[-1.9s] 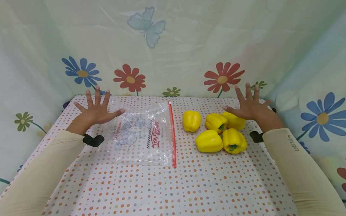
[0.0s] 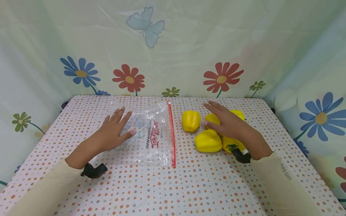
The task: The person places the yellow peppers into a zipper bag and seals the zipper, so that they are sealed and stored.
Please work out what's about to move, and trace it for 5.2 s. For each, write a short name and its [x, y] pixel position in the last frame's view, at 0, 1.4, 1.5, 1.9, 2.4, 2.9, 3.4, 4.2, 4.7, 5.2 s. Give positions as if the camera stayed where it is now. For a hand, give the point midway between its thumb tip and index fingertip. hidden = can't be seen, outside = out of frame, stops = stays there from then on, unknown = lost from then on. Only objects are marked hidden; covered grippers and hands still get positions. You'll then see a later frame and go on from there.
clear zipper bag with red zip: [139, 134] [138, 134] [138, 134] [135, 133] [135, 133] stops
left hand: [140, 122] [154, 146] [154, 147] unknown
right hand: [211, 115] [182, 136] [182, 136] [178, 136] stops

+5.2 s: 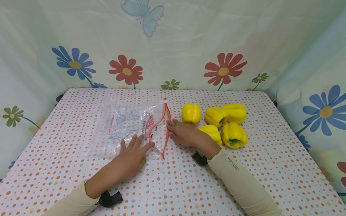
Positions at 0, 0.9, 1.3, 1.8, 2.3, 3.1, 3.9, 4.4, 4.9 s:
yellow bell pepper: [212, 134] [212, 134] [212, 134] [212, 134] [212, 134] [212, 134] [207, 136] [204, 137] [199, 136]
left hand: [158, 149] [160, 142] [159, 139] [156, 137] stops
right hand: [175, 130] [175, 130] [175, 130] [176, 130] [178, 124] [209, 123] [218, 133] [216, 133] [212, 132]

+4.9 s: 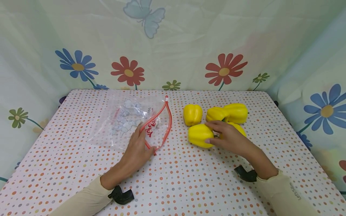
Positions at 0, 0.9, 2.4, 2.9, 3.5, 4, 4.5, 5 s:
yellow bell pepper: [201, 136] [182, 127] [166, 118] [163, 118] [161, 118] [161, 119] [161, 120] [157, 119]
right hand: [213, 132] [195, 124] [177, 115] [174, 114] [173, 114] [181, 114] [185, 117] [182, 114]

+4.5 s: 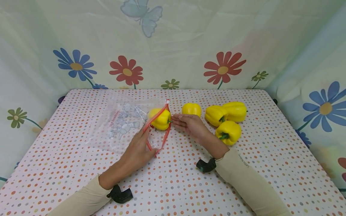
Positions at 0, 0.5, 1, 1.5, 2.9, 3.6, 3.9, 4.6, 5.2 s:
yellow bell pepper: [159, 119] [156, 118] [155, 116] [153, 116] [149, 117] stops
yellow bell pepper: [192, 110] [192, 110] [192, 110] [192, 110] [192, 110] [192, 110] [192, 110] [190, 115] [187, 118]
right hand: [184, 115] [181, 113] [180, 111] [177, 111] [184, 108] [208, 94] [211, 95] [204, 103] [201, 106]

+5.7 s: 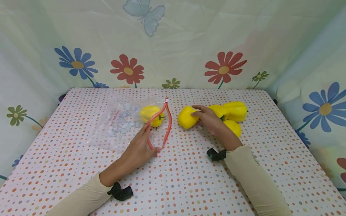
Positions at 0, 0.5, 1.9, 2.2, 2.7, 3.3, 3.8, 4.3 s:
yellow bell pepper: [188, 118] [188, 119] [177, 117] [173, 118] [170, 117] [166, 117] [163, 117] [162, 119]
right hand: [199, 110] [198, 113] [190, 113] [188, 114] [184, 114] [180, 114] [176, 115] [179, 112]

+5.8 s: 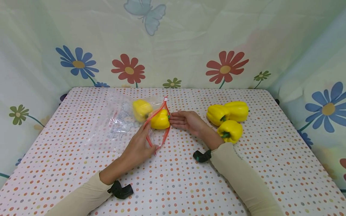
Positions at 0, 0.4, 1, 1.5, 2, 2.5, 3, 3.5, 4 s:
yellow bell pepper: [160, 119] [159, 120] [157, 121] [156, 122] stops
right hand: [182, 112] [180, 113] [177, 113] [174, 115] [173, 116] [175, 114] [190, 109] [214, 110] [247, 117]

